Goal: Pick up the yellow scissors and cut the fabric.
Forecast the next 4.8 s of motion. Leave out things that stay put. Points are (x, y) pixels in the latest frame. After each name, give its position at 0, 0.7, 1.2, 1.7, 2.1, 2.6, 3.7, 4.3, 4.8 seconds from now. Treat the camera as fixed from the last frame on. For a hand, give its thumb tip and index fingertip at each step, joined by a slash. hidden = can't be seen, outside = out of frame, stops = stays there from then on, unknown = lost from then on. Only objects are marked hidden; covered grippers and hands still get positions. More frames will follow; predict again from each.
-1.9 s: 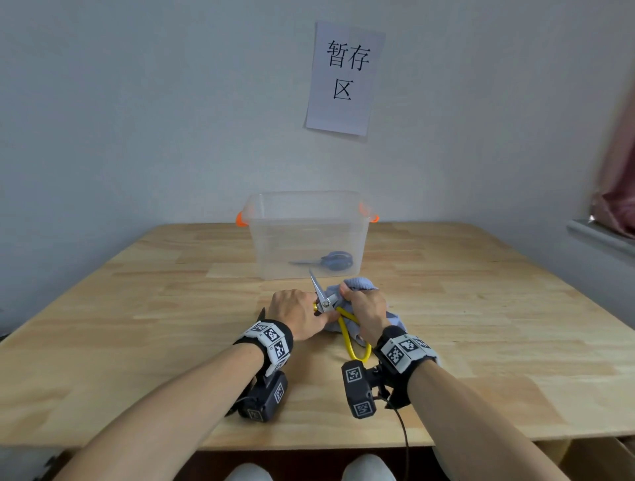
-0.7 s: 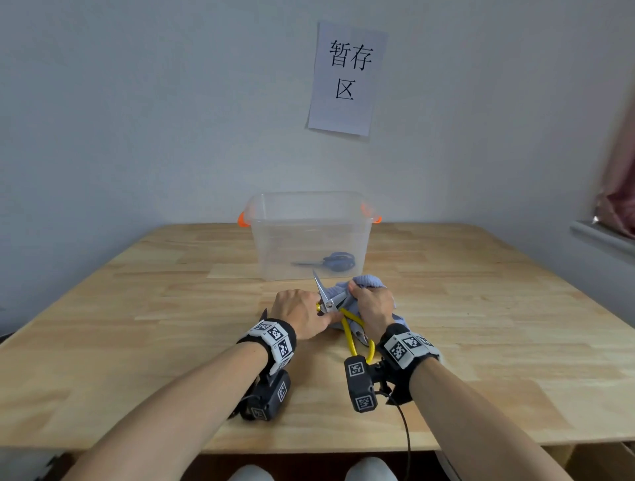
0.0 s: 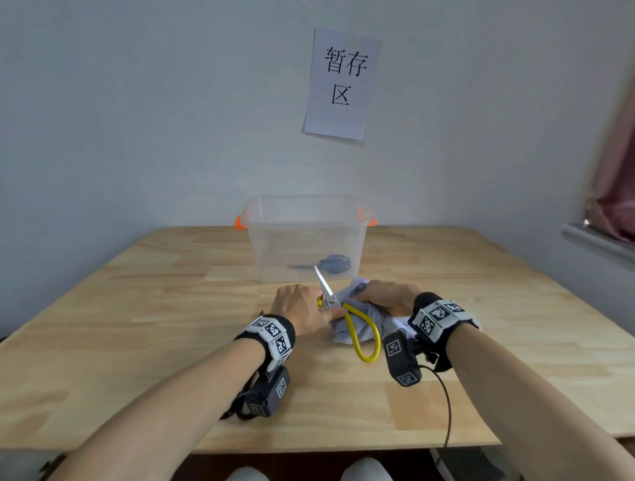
light blue fabric: (365, 315) (367, 316) (356, 321) (355, 326) (375, 316) (374, 318) (372, 318) (372, 318) (372, 312)
right hand: (349, 301)/(355, 304) (357, 301)/(345, 297) (345, 298)/(338, 305) (341, 307)/(337, 312) (352, 292)/(350, 303) (348, 296)/(347, 304) (339, 298)/(340, 307) (341, 297)/(342, 306) (349, 292)/(345, 300)

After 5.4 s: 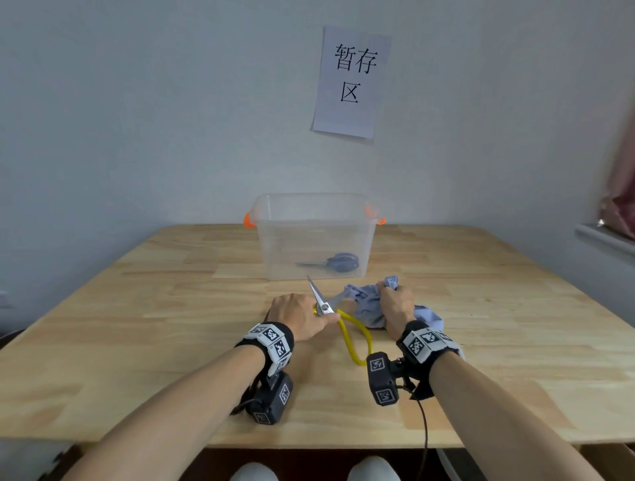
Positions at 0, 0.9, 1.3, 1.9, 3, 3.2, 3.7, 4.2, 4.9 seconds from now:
yellow-handled scissors: (332, 313) (342, 290) (341, 283) (329, 285) (334, 299) (334, 296) (337, 298) (346, 301) (351, 303)
light blue fabric: (383, 307) (369, 323) (364, 327) (374, 317) (382, 317) (379, 316) (378, 308) (369, 313) (365, 316)
left hand: (338, 313)/(312, 318) (357, 279)/(331, 297) (356, 272)/(350, 289) (338, 279)/(332, 279) (352, 301)/(340, 307) (351, 293)/(331, 308) (353, 301)/(331, 305) (363, 304)/(335, 305) (368, 310)/(337, 307)
right hand: (377, 286)/(377, 296) (363, 298)/(361, 310) (359, 302)/(360, 316) (374, 291)/(368, 296) (379, 286)/(374, 293) (373, 284)/(371, 294) (369, 275)/(384, 293) (359, 275)/(359, 288) (353, 287)/(355, 297)

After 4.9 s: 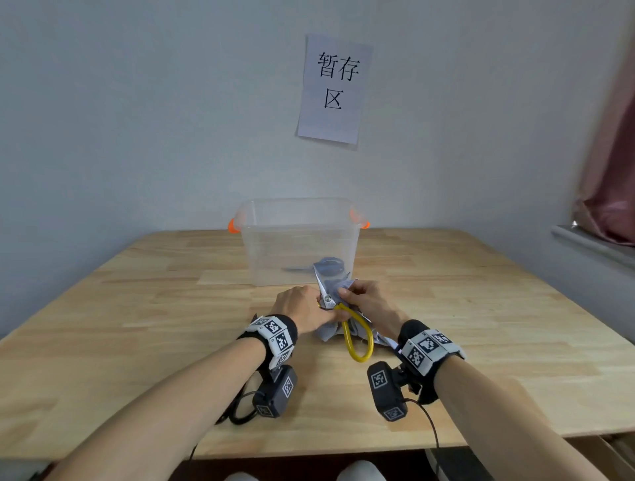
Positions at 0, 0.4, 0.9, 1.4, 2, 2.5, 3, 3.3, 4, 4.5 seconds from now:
light blue fabric: (349, 319) (353, 320) (358, 320) (360, 322) (357, 325) (354, 325) (350, 328) (351, 328) (358, 328) (363, 324)
left hand: (351, 314)/(322, 311) (355, 317)/(327, 313) (355, 323)/(325, 320) (348, 324)/(315, 320) (350, 325)/(320, 319) (346, 321)/(312, 319) (346, 323)/(310, 316) (346, 324)/(318, 317) (348, 330)/(320, 322) (353, 329)/(323, 316)
right hand: (338, 291)/(339, 301) (336, 294)/(333, 304) (338, 298)/(335, 302) (337, 292)/(339, 310) (335, 301)/(338, 305) (335, 294)/(334, 311) (337, 302)/(327, 313) (331, 302)/(335, 316) (331, 308)/(331, 314) (339, 297)/(338, 308)

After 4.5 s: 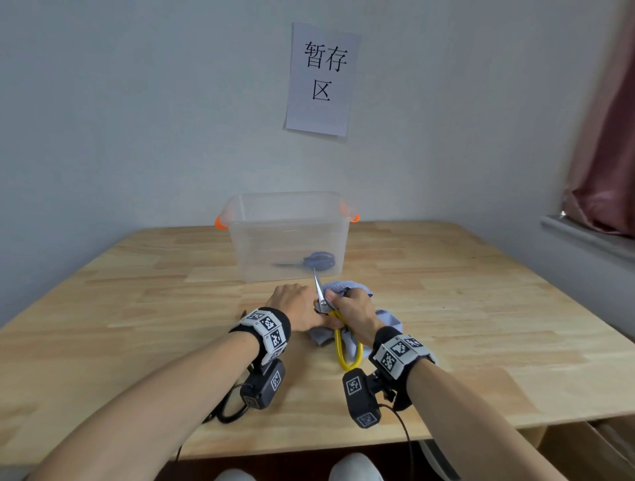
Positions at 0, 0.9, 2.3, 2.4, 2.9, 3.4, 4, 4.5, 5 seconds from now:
light blue fabric: (353, 318) (354, 322) (342, 328) (342, 329) (348, 325) stops
right hand: (328, 291)/(328, 303) (328, 296)/(323, 303) (333, 302)/(318, 301) (331, 304)/(318, 305) (322, 305)/(321, 312) (326, 310)/(325, 315) (325, 306)/(321, 311) (326, 308)/(323, 313) (334, 314)/(326, 311)

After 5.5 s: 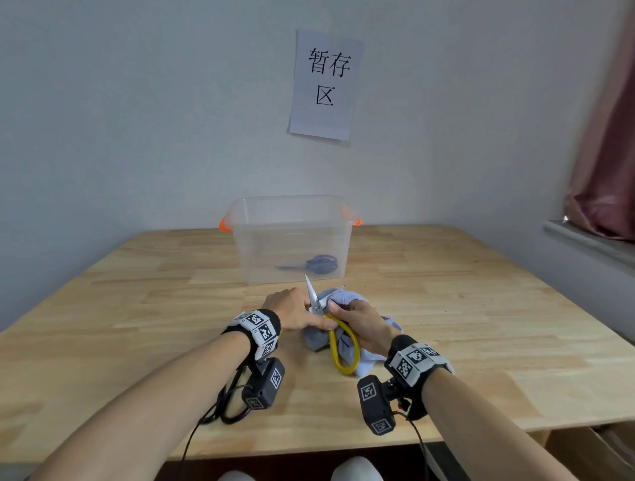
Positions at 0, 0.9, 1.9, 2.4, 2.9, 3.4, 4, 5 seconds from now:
light blue fabric: (349, 329) (352, 328) (363, 326) (363, 325) (360, 327) (363, 323) (357, 328) (362, 326)
right hand: (327, 304)/(324, 317) (325, 300)/(326, 310) (333, 295)/(343, 314) (337, 291)/(339, 312) (329, 305)/(336, 321) (332, 296)/(343, 315) (322, 308)/(323, 316) (329, 305)/(328, 314)

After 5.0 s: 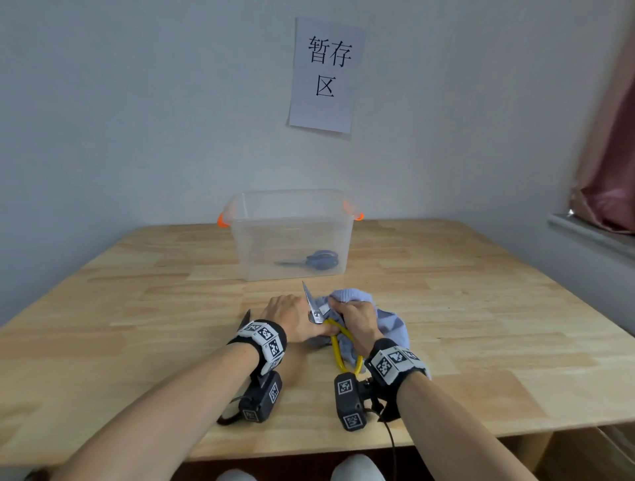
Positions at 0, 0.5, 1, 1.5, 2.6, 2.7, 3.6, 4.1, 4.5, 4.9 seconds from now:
yellow-handled scissors: (324, 321) (327, 319) (326, 318) (326, 318) (322, 310) (321, 313) (327, 312) (324, 316) (312, 307) (319, 307)
light blue fabric: (363, 323) (358, 327) (358, 325) (356, 326) (347, 328) (345, 327) (357, 321) (360, 317) (362, 319) (352, 322)
left hand: (336, 327)/(306, 323) (341, 327)/(307, 321) (337, 325)/(305, 318) (339, 326)/(305, 320) (339, 320)/(302, 317) (338, 321)/(301, 317) (341, 318)/(307, 314) (338, 325)/(304, 319) (327, 313)/(292, 314) (333, 317)/(300, 312)
right hand: (330, 303)/(329, 312) (326, 313)/(319, 312) (324, 307)/(322, 309) (332, 307)/(322, 312) (340, 300)/(329, 308) (342, 296)/(326, 307) (338, 287)/(344, 301) (341, 284)/(344, 300) (336, 294)/(341, 308) (333, 302)/(331, 307)

